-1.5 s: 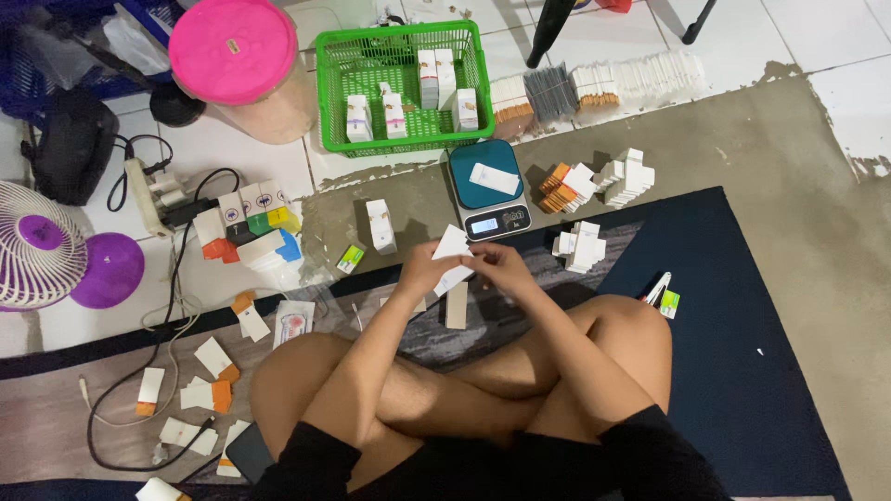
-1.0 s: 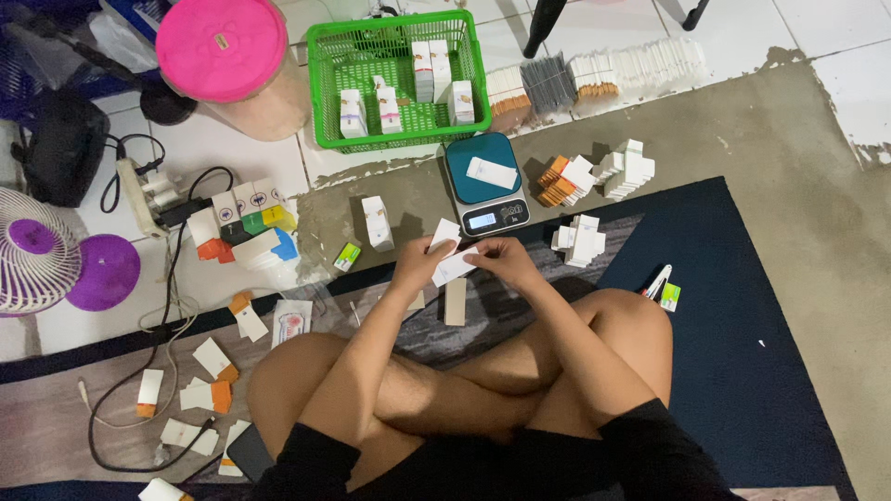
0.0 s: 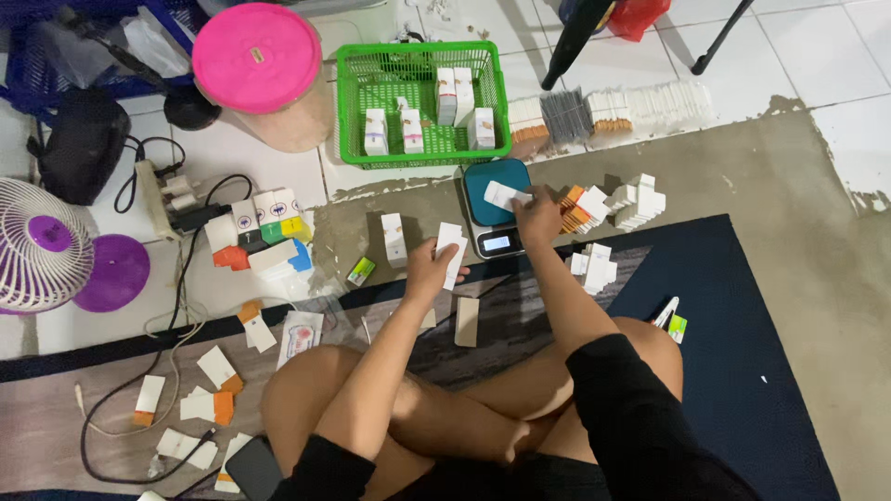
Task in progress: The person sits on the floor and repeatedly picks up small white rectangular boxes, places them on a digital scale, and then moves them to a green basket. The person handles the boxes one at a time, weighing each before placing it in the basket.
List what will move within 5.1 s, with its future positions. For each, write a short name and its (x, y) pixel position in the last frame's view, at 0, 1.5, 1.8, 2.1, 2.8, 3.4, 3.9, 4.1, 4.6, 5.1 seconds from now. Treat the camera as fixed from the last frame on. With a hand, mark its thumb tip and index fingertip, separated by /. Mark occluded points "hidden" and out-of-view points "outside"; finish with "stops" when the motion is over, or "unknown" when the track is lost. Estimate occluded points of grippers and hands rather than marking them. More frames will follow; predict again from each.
thin stack of flat white boxes: (504, 196) (504, 196) (504, 196) (489, 209) (455, 283) (455, 285) (460, 278) (465, 278) (529, 336) (619, 353)
small bunch of flat white boxes: (450, 253) (470, 319) stops
left hand: (456, 245)/(454, 244) (454, 282)/(446, 275) (459, 284)/(451, 273) (460, 275)/(452, 259) (443, 289)/(445, 287) (443, 292)/(443, 288) (443, 281)/(443, 296) (470, 288)/(442, 267) (515, 335)/(510, 326) (609, 373)/(586, 319)
right hand: (515, 200)/(528, 193) (476, 312)/(479, 301) (495, 245)/(512, 213) (499, 233)/(491, 194) (471, 286)/(470, 283) (471, 286)/(469, 281) (479, 277)/(474, 273) (491, 279)/(495, 279) (563, 358)/(561, 310) (644, 338)/(643, 328)

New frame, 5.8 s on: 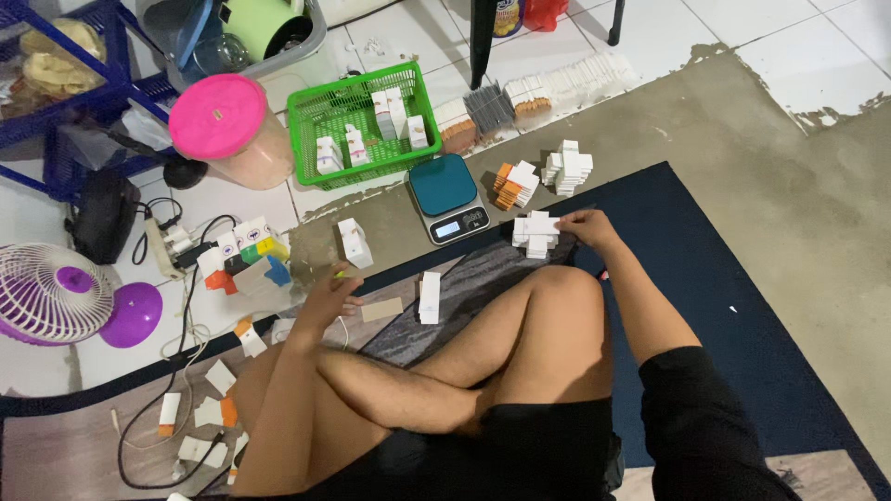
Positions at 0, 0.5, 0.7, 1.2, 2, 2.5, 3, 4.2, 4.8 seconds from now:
thin stack of flat white boxes: hidden hidden hidden (427, 300) (415, 298) (426, 281) (437, 195) (428, 199) (423, 212)
left hand: (357, 280)/(344, 265) (364, 274)/(351, 264) (370, 262)/(365, 256) (428, 352)/(430, 349) (420, 356)/(426, 328) (418, 346)/(415, 344) (418, 290)/(396, 309) (423, 296)/(412, 306) (398, 264)/(389, 262)
right hand: (555, 224)/(560, 223) (565, 220)/(571, 220) (522, 218)/(518, 214) (433, 284)/(429, 275) (419, 286)/(412, 275) (435, 268)/(435, 264) (458, 192)/(476, 184) (422, 278)/(428, 273) (439, 223)/(432, 209)

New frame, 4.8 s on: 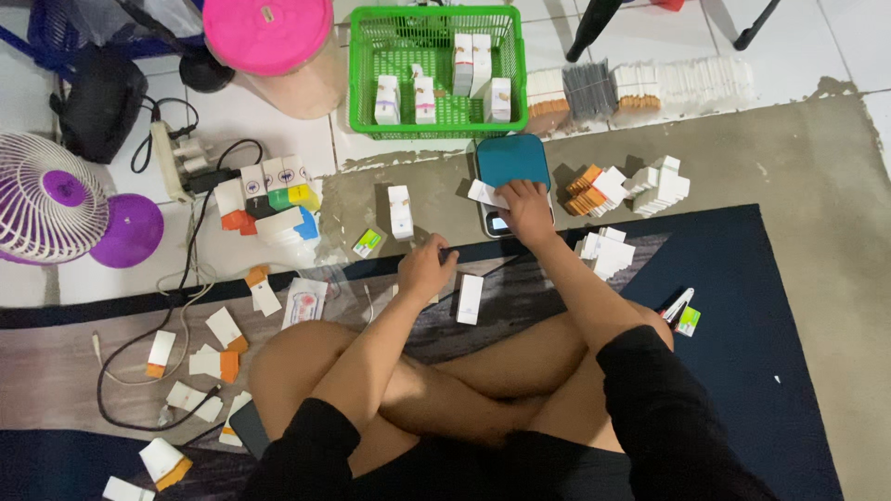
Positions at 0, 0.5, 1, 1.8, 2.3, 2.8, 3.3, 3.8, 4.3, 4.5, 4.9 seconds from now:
thin stack of flat white boxes: (487, 195) (455, 261) (451, 263) (457, 261) (462, 253) (488, 270) (651, 221) (643, 221) (489, 262) (492, 280) (499, 290)
left hand: (454, 255)/(442, 248) (445, 267)/(444, 261) (440, 269)/(438, 264) (437, 269)/(439, 267) (452, 241)/(446, 260) (475, 261)/(475, 255) (478, 254)/(465, 229) (468, 248)/(466, 227) (489, 265)/(491, 266) (487, 273)/(484, 286) (496, 286)/(493, 290)
right hand: (500, 210)/(498, 194) (468, 261)/(466, 257) (466, 263)/(462, 257) (470, 264)/(466, 257) (478, 253)/(482, 253) (506, 270)/(509, 262) (646, 242)/(645, 247) (652, 240)/(653, 247) (511, 280)/(512, 279) (510, 273)/(515, 252) (514, 272)/(515, 264)

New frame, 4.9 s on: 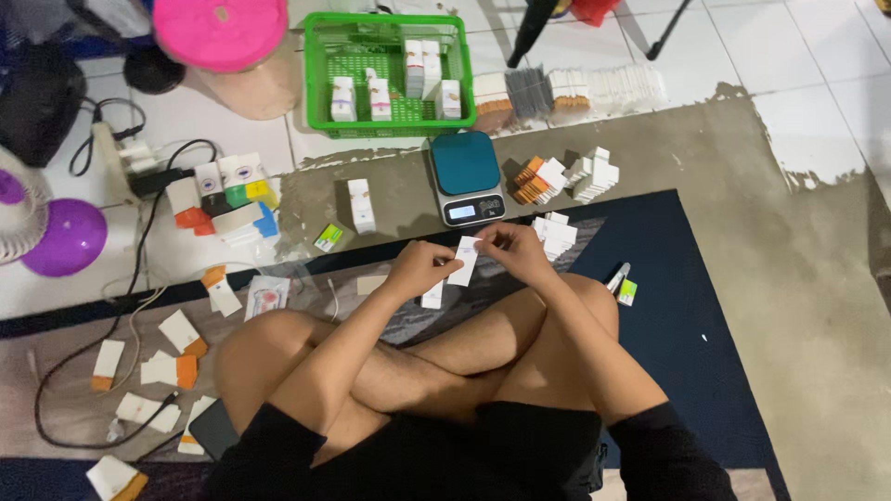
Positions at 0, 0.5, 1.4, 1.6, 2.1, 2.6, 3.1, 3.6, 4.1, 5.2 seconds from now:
thin stack of flat white boxes: (464, 260) (559, 233) stops
thin stack of flat white boxes: hidden hidden (431, 288) (431, 288) (430, 289) (483, 169) (459, 172) stops
left hand: (461, 259)/(458, 265) (447, 250)/(444, 228) (420, 249)/(418, 243) (421, 251)/(417, 244) (422, 249)/(417, 241) (406, 230)/(404, 222) (412, 235)/(411, 228) (411, 240)/(408, 233) stops
right hand: (476, 248)/(476, 240) (570, 218)/(574, 214) (443, 271)/(443, 263) (441, 277)/(441, 268) (438, 276)/(438, 269) (498, 179)/(504, 183) (437, 262)/(432, 254) (434, 278)/(432, 264) stops

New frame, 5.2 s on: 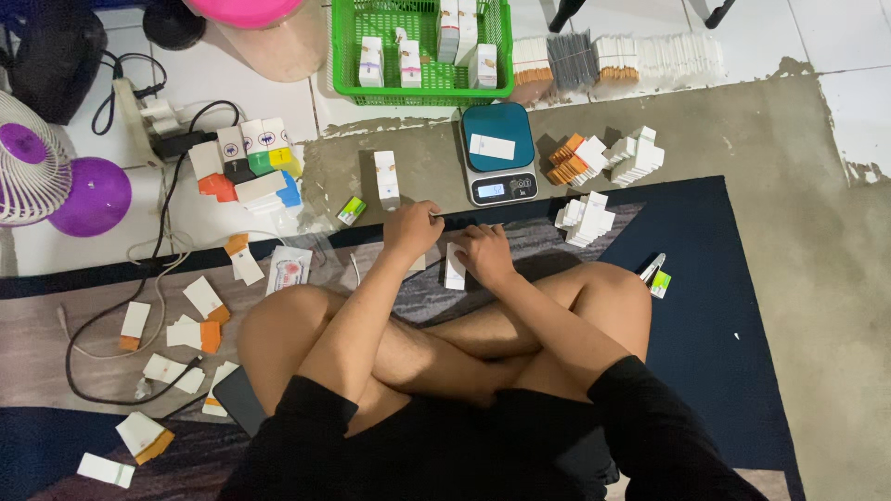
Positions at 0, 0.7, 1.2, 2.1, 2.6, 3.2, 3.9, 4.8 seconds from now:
small bunch of flat white boxes: (455, 264) (466, 240) (465, 222) (463, 220) (455, 212) (437, 180) (449, 173) (454, 180)
flat white box card: hidden hidden hidden hidden (468, 225) (508, 149) (492, 131) (492, 131)
left hand: (439, 218)/(436, 211) (472, 236)/(461, 229) (461, 230)/(456, 224) (462, 220)/(451, 214) (460, 224)/(450, 209) (435, 180)/(428, 176) (455, 178)/(438, 174) (460, 196)/(452, 186)
right hand: (461, 253)/(459, 242) (476, 233)/(479, 225) (477, 225)/(482, 219) (477, 220)/(476, 214) (469, 221)/(471, 216) (517, 148)/(522, 149) (461, 172)/(464, 146) (471, 181)/(475, 166)

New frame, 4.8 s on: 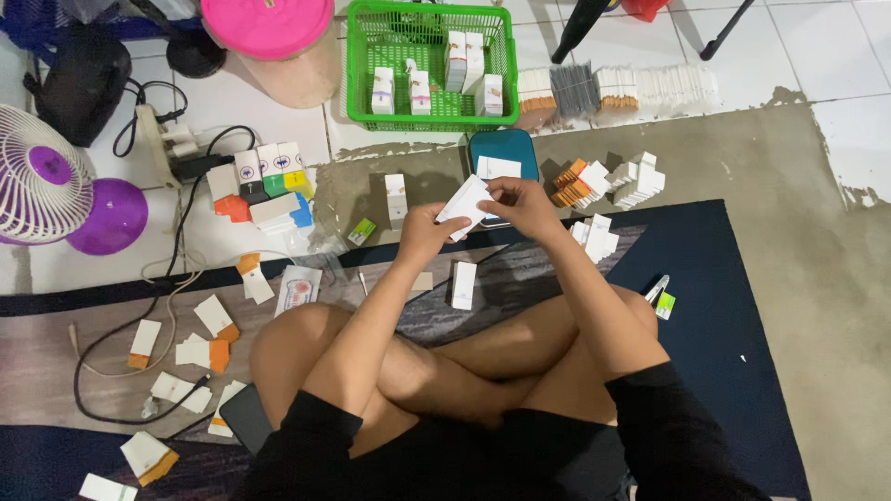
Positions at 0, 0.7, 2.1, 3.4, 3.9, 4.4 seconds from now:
small bunch of flat white boxes: (464, 206) (436, 186) (466, 204) (462, 284) stops
flat white box card: (465, 202) (498, 168) stops
left hand: (470, 221)/(462, 211) (431, 187)/(432, 192) (461, 202)/(458, 207) (453, 215)/(453, 224) stops
right hand: (480, 207)/(484, 192) (521, 153)/(524, 156) (471, 197)/(470, 186) (465, 274)/(473, 265) (465, 269)/(472, 264) (467, 266)/(470, 262)

